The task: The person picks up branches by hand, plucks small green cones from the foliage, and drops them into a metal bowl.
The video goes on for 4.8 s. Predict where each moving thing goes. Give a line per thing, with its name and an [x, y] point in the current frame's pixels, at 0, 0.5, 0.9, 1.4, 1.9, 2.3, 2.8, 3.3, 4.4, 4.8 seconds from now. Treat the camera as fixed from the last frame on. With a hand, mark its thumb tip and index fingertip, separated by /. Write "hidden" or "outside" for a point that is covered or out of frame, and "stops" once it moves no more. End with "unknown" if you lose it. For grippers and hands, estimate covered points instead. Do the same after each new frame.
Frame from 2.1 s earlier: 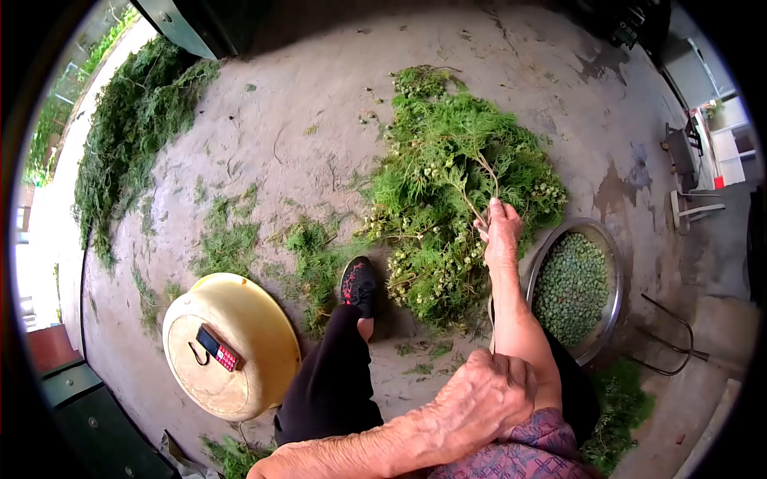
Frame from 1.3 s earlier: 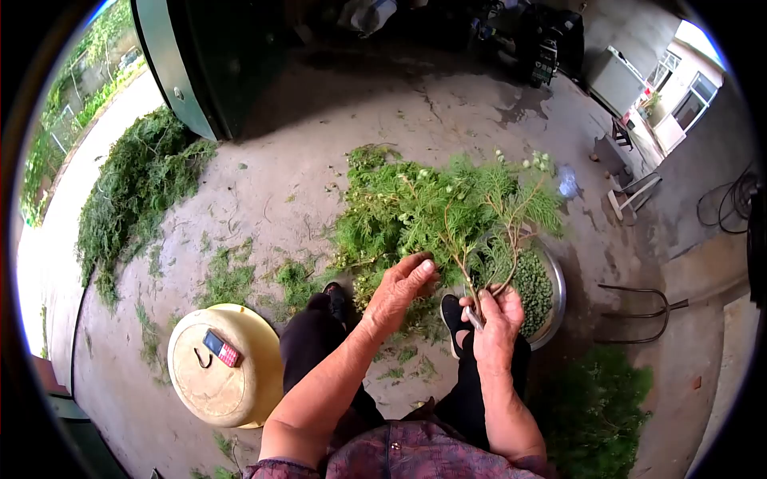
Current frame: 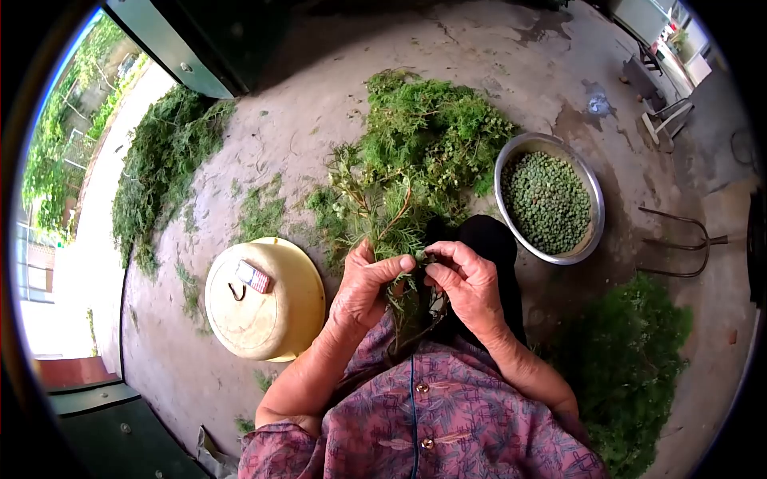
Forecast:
green cypress branch with cones: [389, 234] [396, 231] [410, 231] [420, 222] [435, 229] [437, 232] [429, 233] [421, 229] [419, 222] [414, 227]
left hand: [412, 257]/[403, 237] [425, 263]/[412, 238] [440, 272]/[429, 239] [409, 239]/[421, 245] [442, 243]/[440, 244] [445, 244]/[443, 243] [427, 235]/[437, 244] [425, 238]/[431, 241] [416, 237]/[428, 242] [446, 252]/[439, 237]
right hand: [429, 267]/[430, 253] [454, 254]/[444, 247] [443, 260]/[441, 258] [585, 202]/[563, 199] [522, 218]/[515, 215] [512, 218]/[491, 221] [512, 224]/[486, 220] [529, 214]/[524, 210] [509, 225]/[494, 218] [450, 262]/[457, 242]

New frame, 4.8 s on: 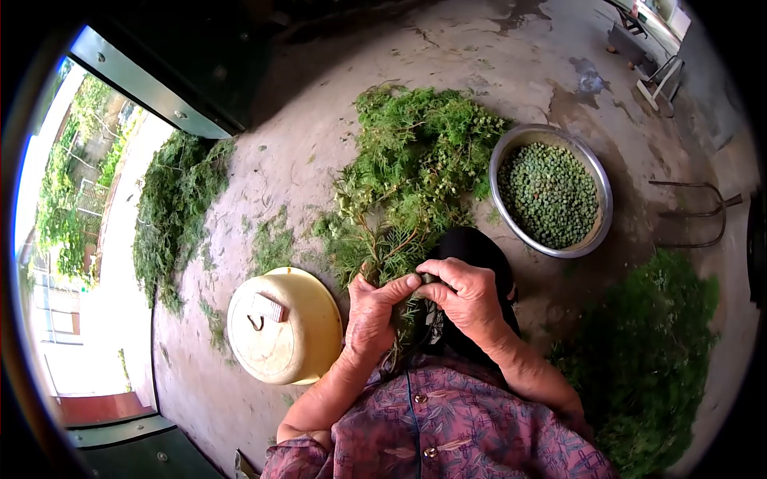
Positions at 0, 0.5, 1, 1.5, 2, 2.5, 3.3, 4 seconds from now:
green cypress branch with cones: [381, 254] [381, 255] [377, 254] [384, 258] [408, 259] [403, 260] [356, 256] [394, 234]
left hand: [414, 275]/[410, 259] [429, 285]/[420, 263] [400, 270]/[401, 259] [411, 285]/[410, 263] [433, 295]/[430, 264] [416, 272]/[421, 262] [356, 260]/[363, 273] [412, 262]/[409, 250]
right hand: [421, 283]/[424, 263] [425, 266]/[424, 264] [421, 281]/[426, 269] [423, 284]/[426, 275] [466, 217]/[447, 217] [457, 224]/[453, 216] [621, 194]/[610, 186] [430, 252]/[429, 241]

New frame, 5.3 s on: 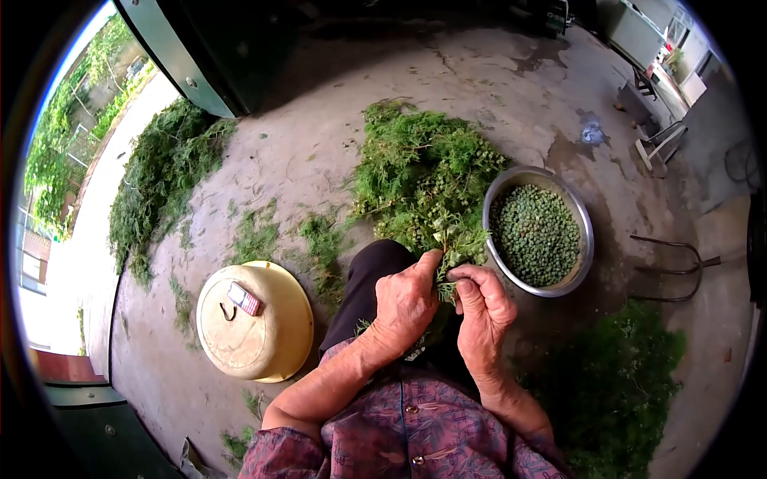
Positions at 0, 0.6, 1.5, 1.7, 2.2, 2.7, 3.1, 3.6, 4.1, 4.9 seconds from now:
left hand: [437, 281]/[434, 256] [427, 284]/[438, 259] [440, 277]/[440, 264] [437, 272]/[434, 265] [446, 276]/[444, 269] [446, 280]/[443, 267] [452, 278]/[454, 282] [453, 274]/[452, 278] [462, 287]/[462, 277] [454, 276]/[452, 280]
right hand: [460, 280]/[456, 275] [480, 275]/[489, 253] [468, 271]/[475, 258] [516, 259]/[512, 247] [469, 270]/[465, 269] [460, 272]/[464, 252] [466, 276]/[468, 270] [504, 265]/[490, 270] [466, 266]/[474, 262] [471, 272]/[469, 270]

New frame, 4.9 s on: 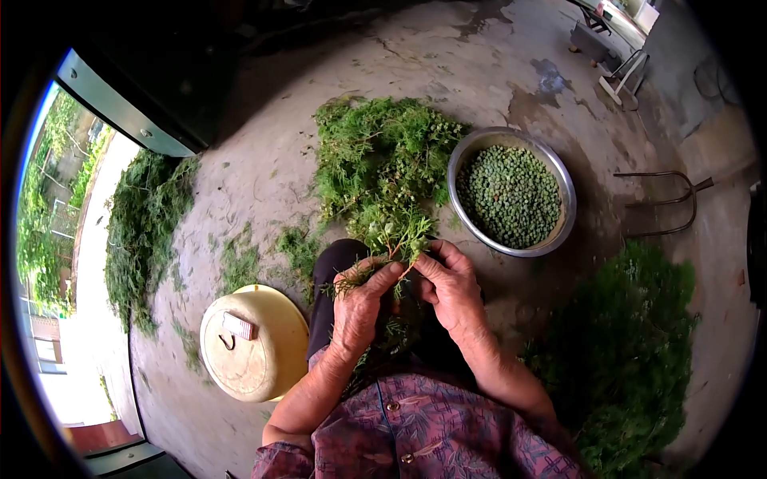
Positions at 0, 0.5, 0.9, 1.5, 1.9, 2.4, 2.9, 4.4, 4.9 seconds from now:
green cypress branch with cones: [393, 257] [401, 263] [395, 261] [401, 265] [405, 266] [403, 264] [401, 265] [422, 296] [420, 295]
left hand: [396, 264]/[399, 267] [413, 271]/[412, 274] [406, 271]/[406, 265] [409, 275]/[410, 272] [416, 274]/[418, 276] [409, 274]/[412, 267] [405, 270]/[408, 261] [431, 303]/[429, 298] [430, 302]/[422, 298]
right hand: [416, 255]/[417, 253] [458, 242]/[460, 239] [473, 238]/[454, 243] [504, 224]/[501, 231] [448, 253]/[444, 243] [492, 236]/[497, 231] [575, 197]/[557, 191] [450, 273]/[455, 255] [452, 258]/[458, 249]

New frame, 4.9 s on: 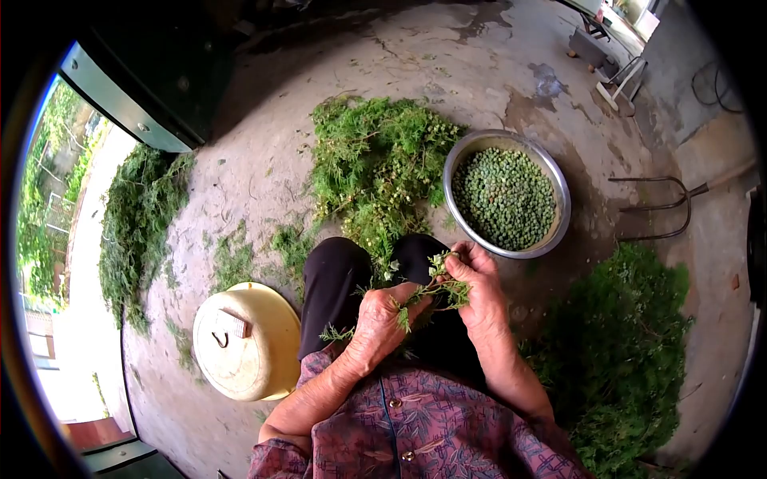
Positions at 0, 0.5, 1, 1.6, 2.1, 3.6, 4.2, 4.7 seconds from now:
green cypress branch with cones: [417, 293] [415, 294] [415, 301] [419, 302] [415, 292] [305, 318] [327, 287] [332, 287]
left hand: [426, 300]/[419, 296] [423, 302]/[418, 295] [427, 305]/[423, 301] [427, 312]/[429, 301] [420, 299]/[420, 292] [269, 292]/[248, 279] [344, 316]/[342, 304] [357, 295]/[361, 298]
right hand: [449, 257]/[455, 248] [465, 251]/[467, 241] [434, 275]/[441, 254] [446, 268]/[431, 262] [451, 244]/[449, 243] [367, 315]/[375, 321] [372, 304]/[376, 303] [380, 301]/[381, 294]

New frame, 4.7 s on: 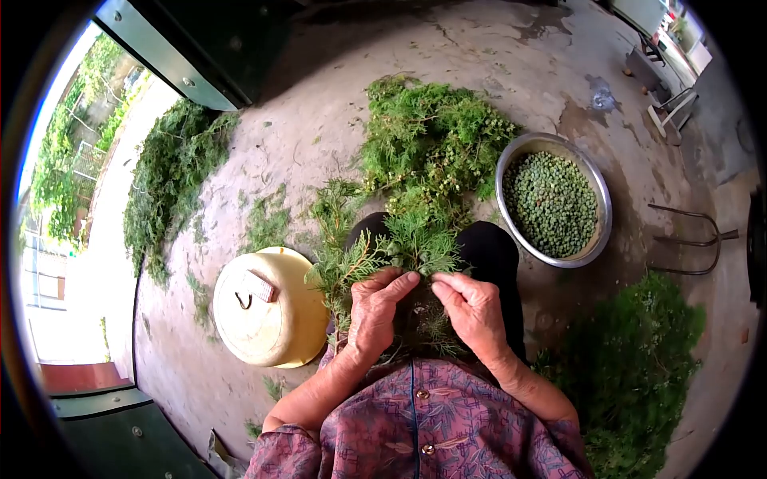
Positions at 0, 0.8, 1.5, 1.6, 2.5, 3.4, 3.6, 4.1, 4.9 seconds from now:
green cypress branch with cones: [389, 263] [414, 277] [425, 286] [425, 285] [427, 294] [416, 296] [411, 296] [416, 298] [418, 285]
left hand: [415, 276]/[417, 279] [438, 285]/[444, 281] [449, 293]/[448, 297] [454, 286]/[454, 293] [451, 289]/[450, 291] [466, 297]/[456, 314] [469, 298]/[454, 309] [467, 294]/[460, 298] [436, 273]/[438, 265]
right hand: [439, 285]/[439, 278] [450, 295]/[446, 278] [468, 280]/[460, 266] [467, 283]/[460, 264] [473, 282]/[460, 268] [491, 284]/[490, 262] [466, 292]/[459, 270] [466, 272]/[459, 276] [474, 270]/[461, 259]

